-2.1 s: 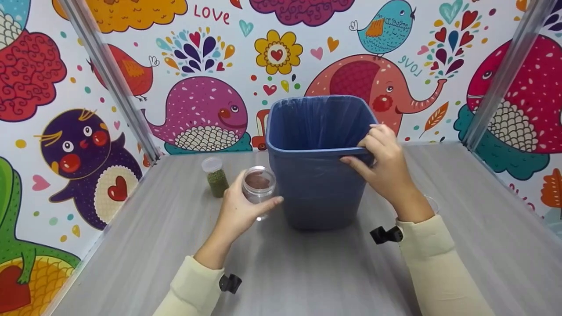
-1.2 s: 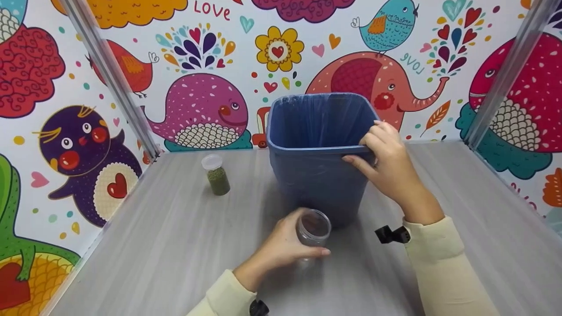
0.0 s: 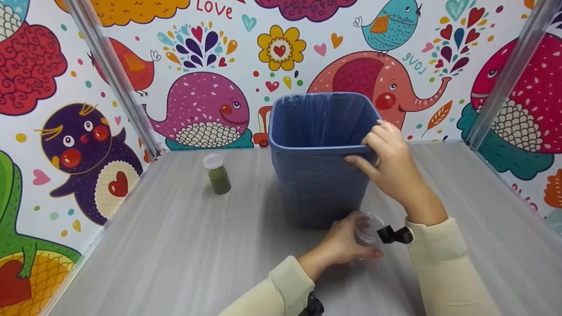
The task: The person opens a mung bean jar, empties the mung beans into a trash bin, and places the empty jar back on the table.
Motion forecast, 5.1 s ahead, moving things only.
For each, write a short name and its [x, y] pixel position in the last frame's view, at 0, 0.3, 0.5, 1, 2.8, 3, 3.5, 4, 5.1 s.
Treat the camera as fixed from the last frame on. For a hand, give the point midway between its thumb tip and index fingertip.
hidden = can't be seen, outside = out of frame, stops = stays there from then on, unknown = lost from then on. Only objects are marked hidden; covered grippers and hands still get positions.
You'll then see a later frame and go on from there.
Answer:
empty clear plastic jar: [368, 233] [376, 231] [383, 227] [390, 217] stops
left hand: [375, 241] [383, 238] [389, 235] [390, 221] [379, 222] [375, 229] [352, 245] [291, 210] [210, 176]

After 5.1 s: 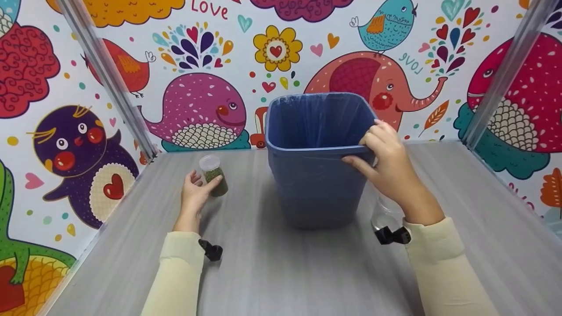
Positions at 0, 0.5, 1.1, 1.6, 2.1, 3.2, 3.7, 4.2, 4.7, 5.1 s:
lidded jar of green mung beans: [214, 176] [214, 176] [213, 176] [212, 176] [213, 177] [231, 189] [249, 207] [275, 227] [302, 237] [315, 239]
left hand: [206, 178] [214, 170] [215, 172] [215, 174] [215, 174] [239, 187] [259, 206] [288, 229] [316, 244] [329, 246]

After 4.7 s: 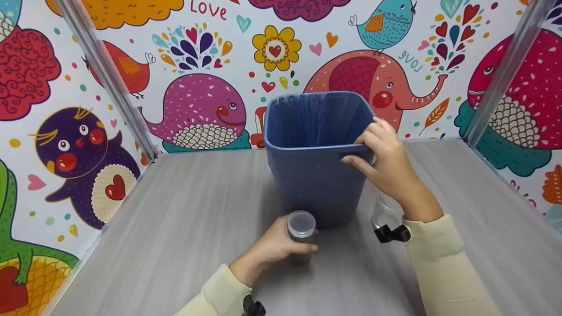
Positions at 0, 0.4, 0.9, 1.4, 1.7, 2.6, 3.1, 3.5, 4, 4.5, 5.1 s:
lidded jar of green mung beans: [301, 236] [315, 238] [315, 238] [315, 238] [314, 237] [317, 242] stops
left hand: [316, 243] [329, 245] [329, 245] [329, 245] [329, 245] [335, 247] [334, 250] [333, 252] stops
right hand: [349, 157] [349, 157] [346, 155] [351, 149] [345, 156] [303, 231] [300, 233] [301, 236] [301, 238] stops

